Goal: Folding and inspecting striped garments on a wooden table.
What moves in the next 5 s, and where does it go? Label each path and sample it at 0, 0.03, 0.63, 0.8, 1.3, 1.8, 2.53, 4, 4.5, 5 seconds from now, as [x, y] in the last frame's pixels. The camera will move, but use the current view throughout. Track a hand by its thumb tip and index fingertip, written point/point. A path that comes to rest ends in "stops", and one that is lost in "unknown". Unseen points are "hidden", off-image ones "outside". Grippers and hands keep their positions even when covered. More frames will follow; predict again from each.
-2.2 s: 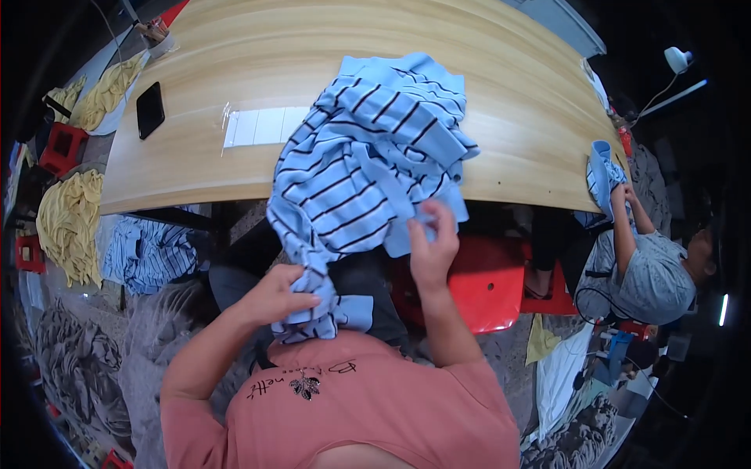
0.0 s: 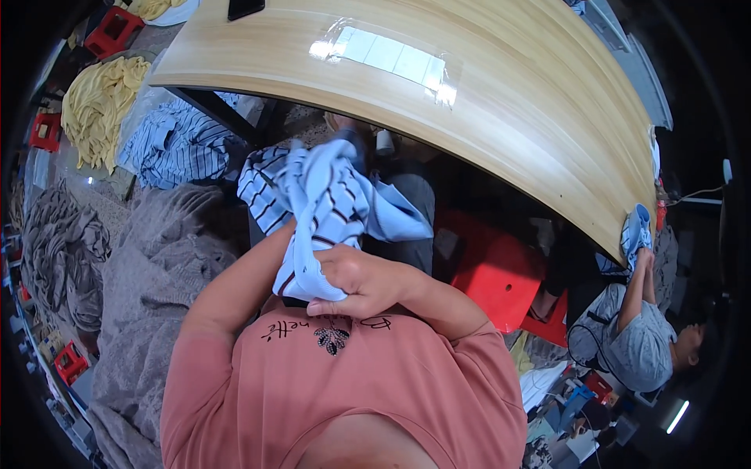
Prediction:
light blue striped shirt: [326, 205] [324, 205] [271, 194] [231, 192] [268, 226] [296, 229] [295, 233] hidden [178, 175] [145, 337]
left hand: [356, 176]/[362, 156] [353, 174]/[358, 153] [333, 129]/[319, 110] [295, 198]/[280, 143] [310, 212]/[304, 168] [294, 224]/[307, 212] [352, 257]/[352, 241] unknown
right hand: [312, 314]/[307, 301] [313, 316]/[309, 304] [330, 334]/[327, 321] [332, 238]/[337, 186] [302, 252]/[294, 214] [375, 201]/[373, 183] [341, 218]/[336, 196] [332, 284]/[318, 245] [390, 157]/[394, 142] [296, 278]/[274, 256]

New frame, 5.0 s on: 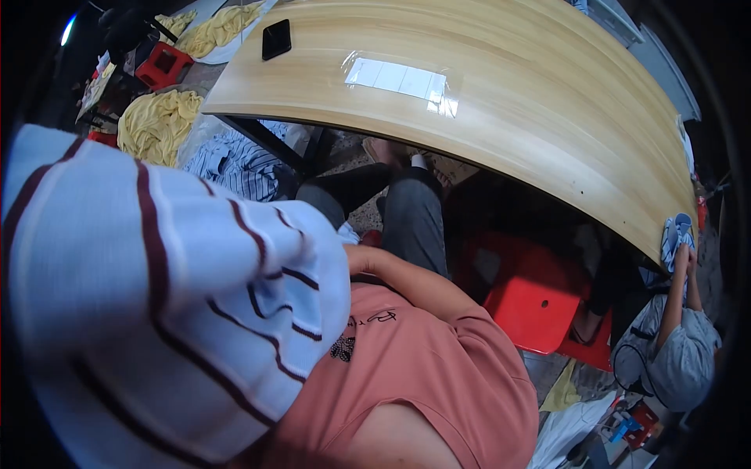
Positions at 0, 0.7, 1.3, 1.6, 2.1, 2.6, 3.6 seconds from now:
light blue striped shirt: [176, 293] [363, 251] [384, 236] [379, 216] [343, 249] [194, 201] [189, 224]
left hand: [53, 147]/[45, 138] [165, 209]/[160, 198] [355, 199]/[335, 190] [359, 185]/[363, 184] [238, 341]/[268, 341] [156, 194]/[172, 162] [132, 215]/[140, 194]
right hand: [319, 277]/[303, 258] [532, 236]/[535, 215] [478, 313]/[460, 288] [436, 253]/[417, 245] [340, 222]/[341, 205] [384, 270]/[370, 253] [324, 220]/[316, 212]

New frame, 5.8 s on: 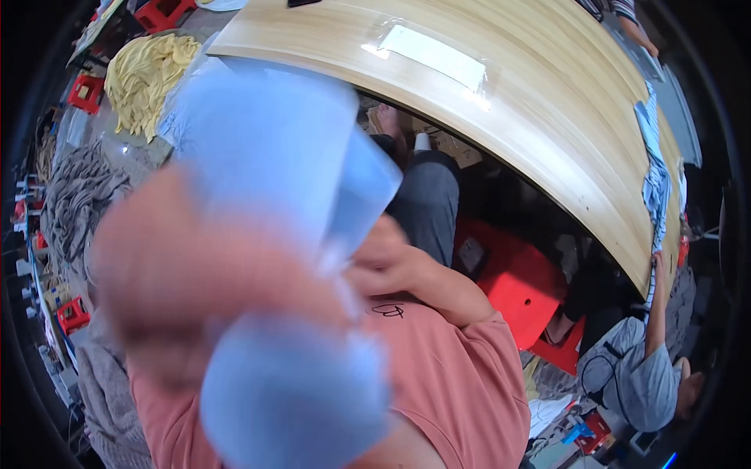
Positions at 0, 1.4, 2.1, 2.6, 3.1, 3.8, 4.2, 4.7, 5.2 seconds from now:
light blue striped shirt: [276, 193] [378, 223] [375, 218] [372, 218] [372, 219] [375, 212] stops
left hand: [280, 284]/[308, 100] [389, 214]/[383, 206] [398, 192]/[397, 195] [392, 211]/[381, 214] [384, 206]/[380, 206] [375, 203]/[374, 202] [375, 209]/[378, 206] [378, 203]/[377, 203] [378, 201]/[380, 195]
right hand: [342, 274]/[332, 254] [403, 231]/[400, 223] [403, 224]/[395, 211] [400, 228]/[396, 216] [396, 212]/[390, 205] [390, 205]/[388, 200] [392, 213]/[389, 206] stops

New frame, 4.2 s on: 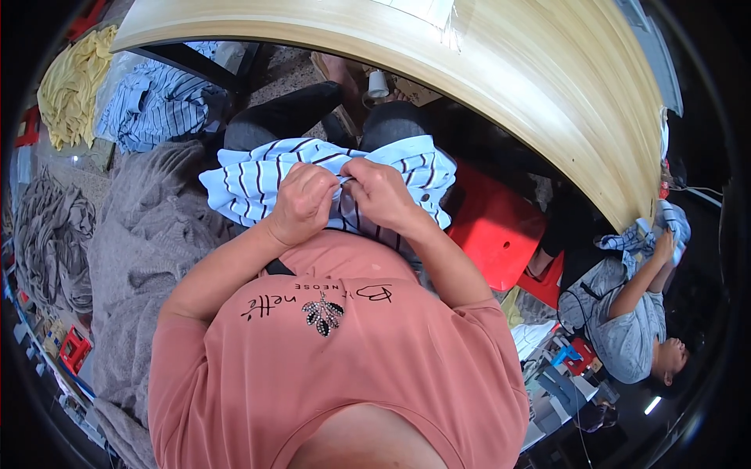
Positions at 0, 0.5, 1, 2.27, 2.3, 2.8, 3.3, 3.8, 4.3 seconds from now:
light blue striped shirt: [331, 182] [331, 179] [331, 183] [345, 184] [349, 187] [353, 191] [356, 190] [361, 189] [356, 194]
left hand: [331, 186]/[333, 185] [333, 179]/[332, 180] [333, 175]/[334, 169] [337, 171]/[337, 161] [346, 170]/[345, 159] [371, 197]/[365, 189] [362, 186]/[352, 186] [379, 159]/[375, 167] [375, 187]/[370, 189]
right hand: [351, 184]/[347, 176] [349, 180]/[352, 179] [351, 180]/[352, 178] [366, 191]/[375, 180] [367, 193]/[375, 183] [389, 202]/[390, 191] [391, 204]/[385, 195] stops

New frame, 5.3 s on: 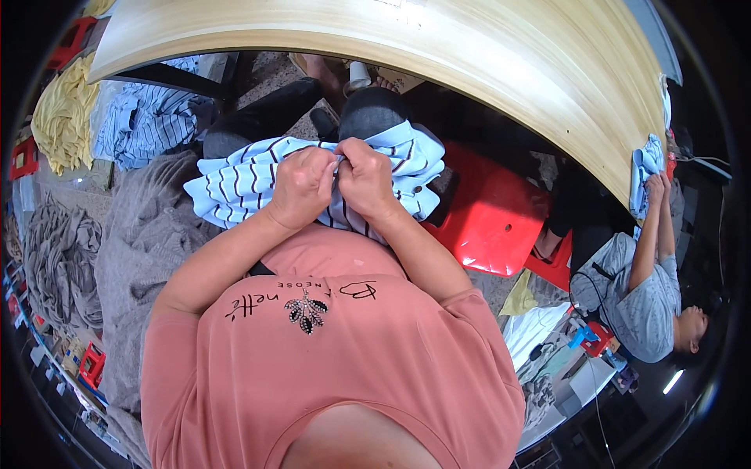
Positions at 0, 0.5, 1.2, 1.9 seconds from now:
light blue striped shirt: [323, 178] [333, 186] [348, 187] [350, 189]
left hand: [332, 161]/[331, 162] [362, 160]/[352, 154] [376, 156]/[372, 159] [372, 165]/[373, 167]
right hand: [345, 160]/[339, 151] [382, 181]/[388, 172] [404, 187]/[402, 180] [395, 185]/[390, 174]

